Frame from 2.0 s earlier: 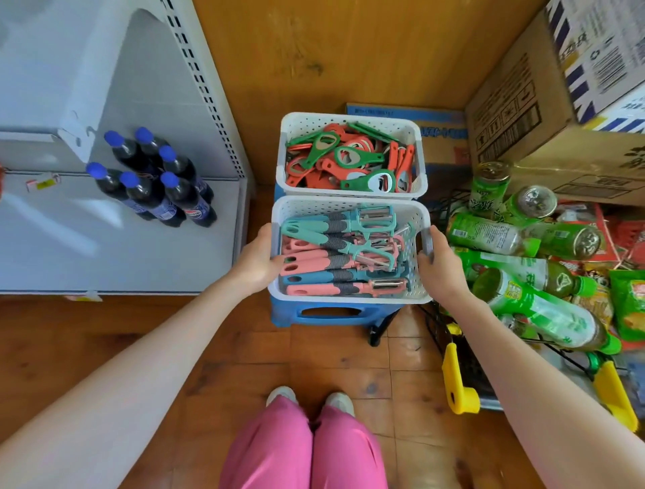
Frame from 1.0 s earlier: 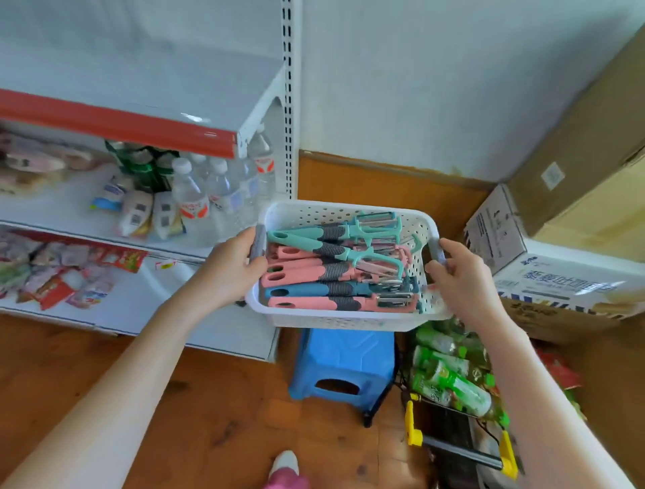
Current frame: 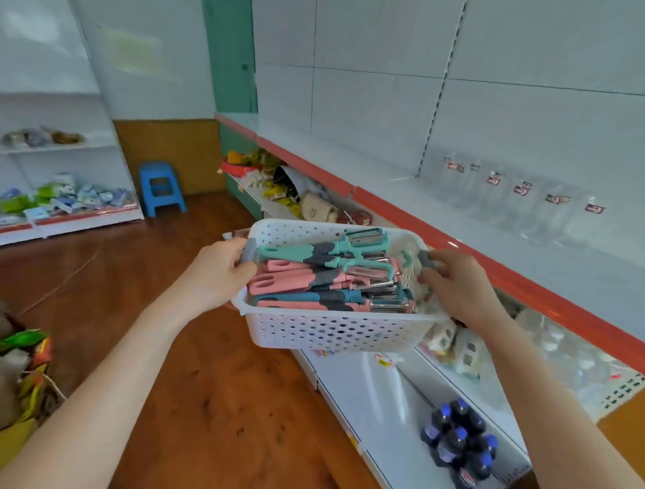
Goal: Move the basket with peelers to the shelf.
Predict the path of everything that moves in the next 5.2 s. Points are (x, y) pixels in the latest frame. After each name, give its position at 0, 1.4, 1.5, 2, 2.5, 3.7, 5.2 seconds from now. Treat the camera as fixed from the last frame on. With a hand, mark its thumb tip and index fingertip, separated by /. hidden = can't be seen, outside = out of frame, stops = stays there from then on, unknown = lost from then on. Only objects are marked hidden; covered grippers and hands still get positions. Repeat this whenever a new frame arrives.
white basket with peelers: (341, 285) (177, 131) (179, 127) (191, 108) (200, 97) (242, 106) (233, 99)
left hand: (259, 256)/(264, 259) (139, 122)/(140, 123) (144, 118)/(145, 117) (163, 100)/(163, 102) (180, 90)/(180, 93) (228, 96)/(229, 97) (225, 95)/(225, 95)
right hand: (426, 270)/(424, 268) (210, 121)/(211, 124) (210, 118)/(211, 121) (215, 97)/(217, 100) (224, 90)/(226, 91) (263, 101)/(265, 102) (256, 100)/(266, 101)

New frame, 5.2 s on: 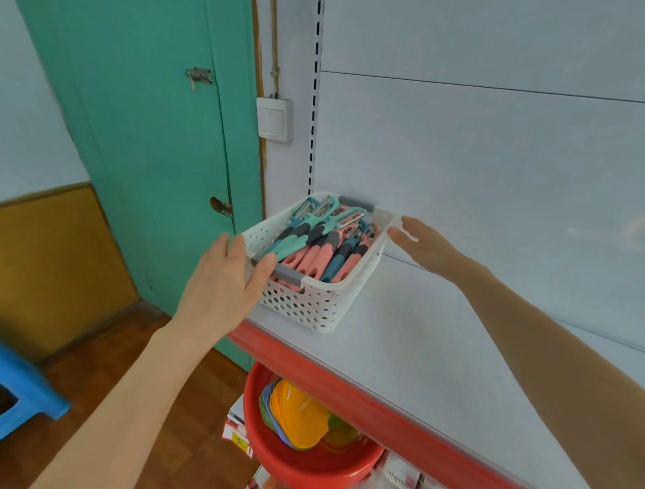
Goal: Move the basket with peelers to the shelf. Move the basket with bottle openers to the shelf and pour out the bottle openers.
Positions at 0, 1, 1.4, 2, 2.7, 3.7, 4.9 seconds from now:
left hand: (277, 253)/(246, 229) outside unknown

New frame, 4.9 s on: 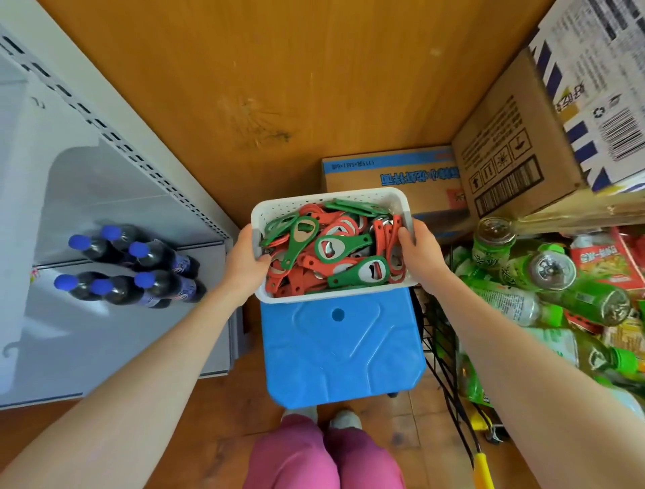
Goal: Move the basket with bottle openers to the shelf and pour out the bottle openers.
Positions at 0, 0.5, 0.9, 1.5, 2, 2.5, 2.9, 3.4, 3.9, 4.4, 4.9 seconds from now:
white perforated basket for bottle openers: (335, 245) (348, 226) hidden hidden hidden hidden hidden hidden hidden hidden hidden
pile of red, green and black bottle openers: (333, 247) (347, 227) hidden hidden hidden hidden hidden hidden hidden hidden hidden
left hand: (267, 254)/(265, 228) (231, 224)/(241, 192) unknown
right hand: (402, 226)/(399, 223) (474, 201)/(458, 211) unknown

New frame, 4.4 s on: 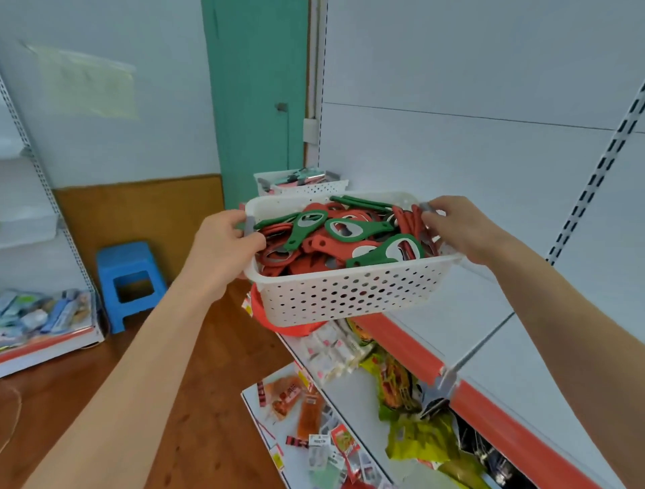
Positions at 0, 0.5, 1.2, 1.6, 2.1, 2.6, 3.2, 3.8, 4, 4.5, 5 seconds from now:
white perforated basket for bottle openers: (346, 258) (347, 213) (349, 220) (341, 218) (329, 213) (334, 212) (347, 208) (358, 206) (359, 206) (359, 211) (371, 211)
pile of red, green and black bottle openers: (345, 240) (346, 202) (348, 209) (343, 208) (334, 205) (339, 204) (350, 202) (360, 203) (362, 204) (370, 213) (394, 238)
left hand: (264, 239)/(271, 221) (295, 194)/(305, 178) (306, 195)/(305, 190) (307, 188)/(306, 185) (306, 188)/(308, 182) (317, 195)/(314, 183) (332, 194)/(325, 172) (346, 206)/(340, 174) (347, 207)/(341, 183) (357, 220)/(338, 180) (378, 233)/(363, 186)
right hand: (425, 210)/(419, 218) (401, 185)/(404, 193) (385, 195)/(387, 200) (379, 194)/(390, 198) (359, 203)/(391, 203) (365, 204)/(387, 200) (380, 208)/(406, 204) (363, 201)/(402, 197) (367, 203)/(407, 197) (376, 205)/(416, 201) (412, 215)/(447, 222)

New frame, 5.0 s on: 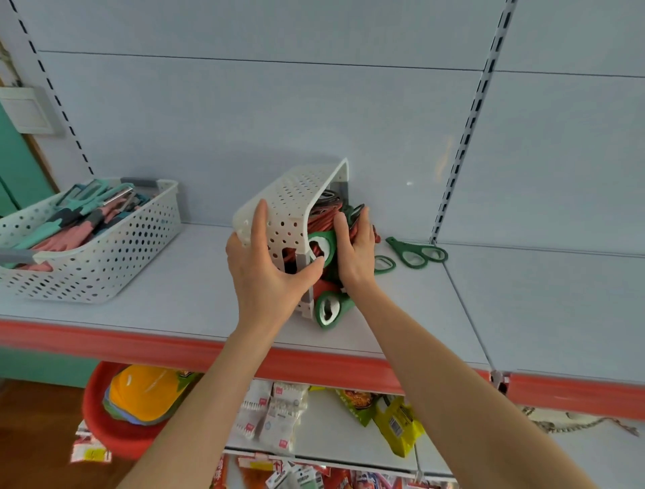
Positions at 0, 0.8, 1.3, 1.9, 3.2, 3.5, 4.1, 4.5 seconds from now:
white perforated basket for bottle openers: (297, 232) (311, 225) (322, 217) (289, 219) (260, 218) (260, 205) (245, 190) (241, 179)
pile of red, green and black bottle openers: (335, 252) (347, 272) (357, 272) (352, 276) (341, 269) (344, 267) (337, 267) (336, 267)
left hand: (325, 259)/(262, 198) (337, 258)/(290, 196) (333, 255)/(295, 188) (303, 255)/(263, 190) (264, 239)/(225, 174) (261, 234)/(231, 171) (245, 220)/(206, 156) (241, 211)/(202, 147)
right hand: (338, 212)/(366, 204) (352, 227)/(379, 218) (377, 233)/(395, 226) (360, 242)/(384, 226) (306, 279)/(334, 230) (291, 264)/(309, 226) (289, 270)/(303, 238) (285, 255)/(301, 227)

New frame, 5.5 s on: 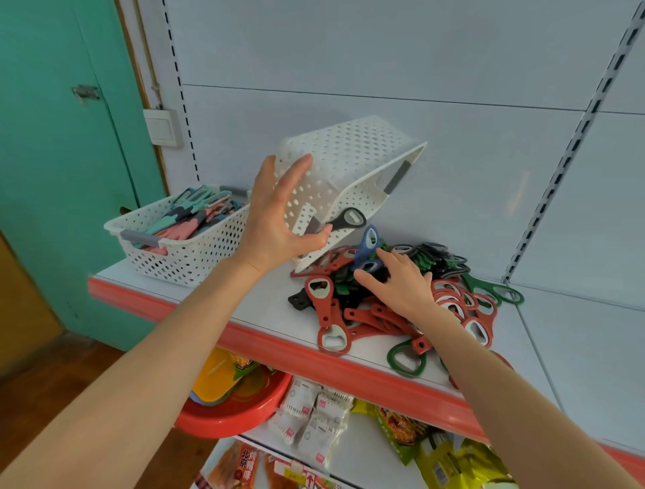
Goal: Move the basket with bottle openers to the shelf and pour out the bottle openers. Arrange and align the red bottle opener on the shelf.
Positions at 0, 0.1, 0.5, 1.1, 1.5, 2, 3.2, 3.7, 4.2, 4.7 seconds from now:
white basket with peelers: (183, 234) (183, 234) (183, 234) (183, 234) (183, 234) (166, 231) (241, 247) (232, 242) stops
white perforated basket for bottle openers: (345, 184) (342, 187) (313, 211) (285, 204) (140, 180) (44, 195) (178, 230) (175, 233) stops
pile of red, green and black bottle openers: (398, 297) (399, 298) (400, 291) (400, 291) (400, 291) (400, 291) (400, 291) (400, 291) (400, 291) (385, 290)
left hand: (330, 223)/(307, 156) (330, 224)/(306, 159) (305, 219)/(256, 181) (230, 196)/(218, 196) (27, 167)/(32, 172) outside (111, 216)/(108, 228) (117, 226)/(106, 231) (191, 274)/(191, 265) (366, 335)/(375, 293)
right hand: (355, 269)/(375, 243) (355, 269)/(374, 243) (355, 269)/(370, 244) (329, 219)/(350, 185) (200, 195)/(217, 160) (179, 242)/(196, 230) (270, 262)/(275, 242) (256, 252)/(265, 234) (280, 266)/(303, 236) (412, 337)/(437, 305)

